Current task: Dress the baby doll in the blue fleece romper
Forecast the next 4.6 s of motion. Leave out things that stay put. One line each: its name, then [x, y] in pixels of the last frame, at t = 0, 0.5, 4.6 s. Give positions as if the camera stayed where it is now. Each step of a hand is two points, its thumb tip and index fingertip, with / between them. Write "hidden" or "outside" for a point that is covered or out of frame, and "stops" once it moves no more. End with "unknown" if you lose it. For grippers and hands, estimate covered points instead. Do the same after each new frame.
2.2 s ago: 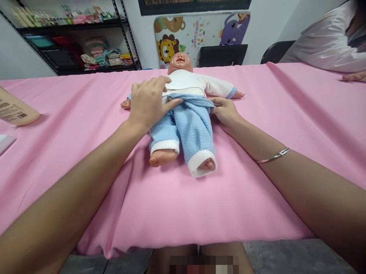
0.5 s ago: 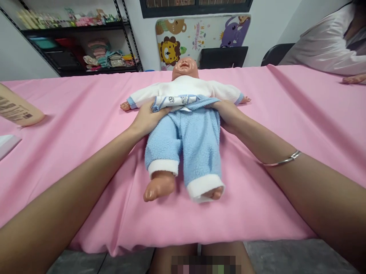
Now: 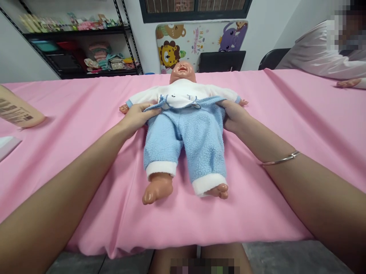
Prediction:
baby doll in white shirt: [183, 93] [182, 90] [183, 100]
blue fleece romper: [183, 132] [182, 133] [194, 129]
left hand: [162, 109]/[161, 110] [161, 109]/[157, 113] [166, 109]/[162, 91]

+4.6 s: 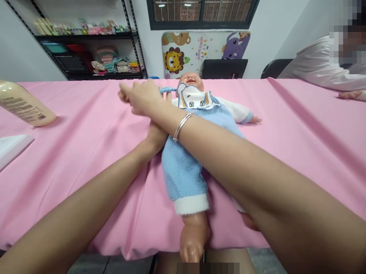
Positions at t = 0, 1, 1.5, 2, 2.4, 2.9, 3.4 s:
baby doll in white shirt: [193, 105] [192, 103] [186, 104] [193, 102] [193, 101] [188, 103] [188, 103]
blue fleece romper: [203, 133] [198, 135] [196, 136] [200, 136] [204, 140] stops
left hand: [176, 113]/[173, 96] [170, 119]/[173, 112] [139, 91]/[133, 92] [134, 112]/[122, 104] [229, 112]/[231, 118] [212, 104]/[221, 92] [215, 99]/[224, 90]

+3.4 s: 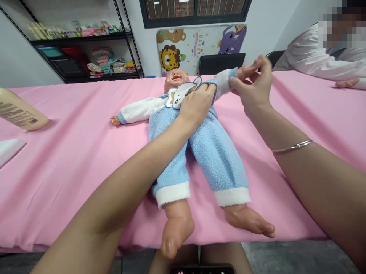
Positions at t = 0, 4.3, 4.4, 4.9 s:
blue fleece romper: [196, 139] [189, 132] [189, 131] [185, 132]
left hand: [204, 95]/[214, 86] [159, 104]/[156, 115] [163, 105]/[160, 116] [155, 110]/[155, 113]
right hand: [229, 83]/[251, 53] [212, 92]/[216, 102] [210, 93]/[213, 103] [201, 96]/[214, 110]

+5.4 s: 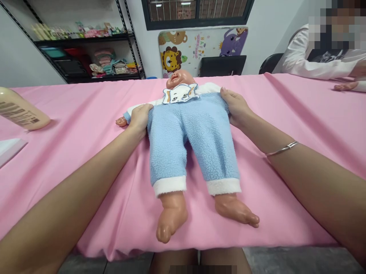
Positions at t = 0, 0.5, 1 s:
left hand: [152, 108]/[150, 111] [158, 110]/[156, 116] [158, 112]/[157, 112]
right hand: [219, 86]/[221, 99] [210, 104]/[218, 115] [210, 105]/[218, 115]

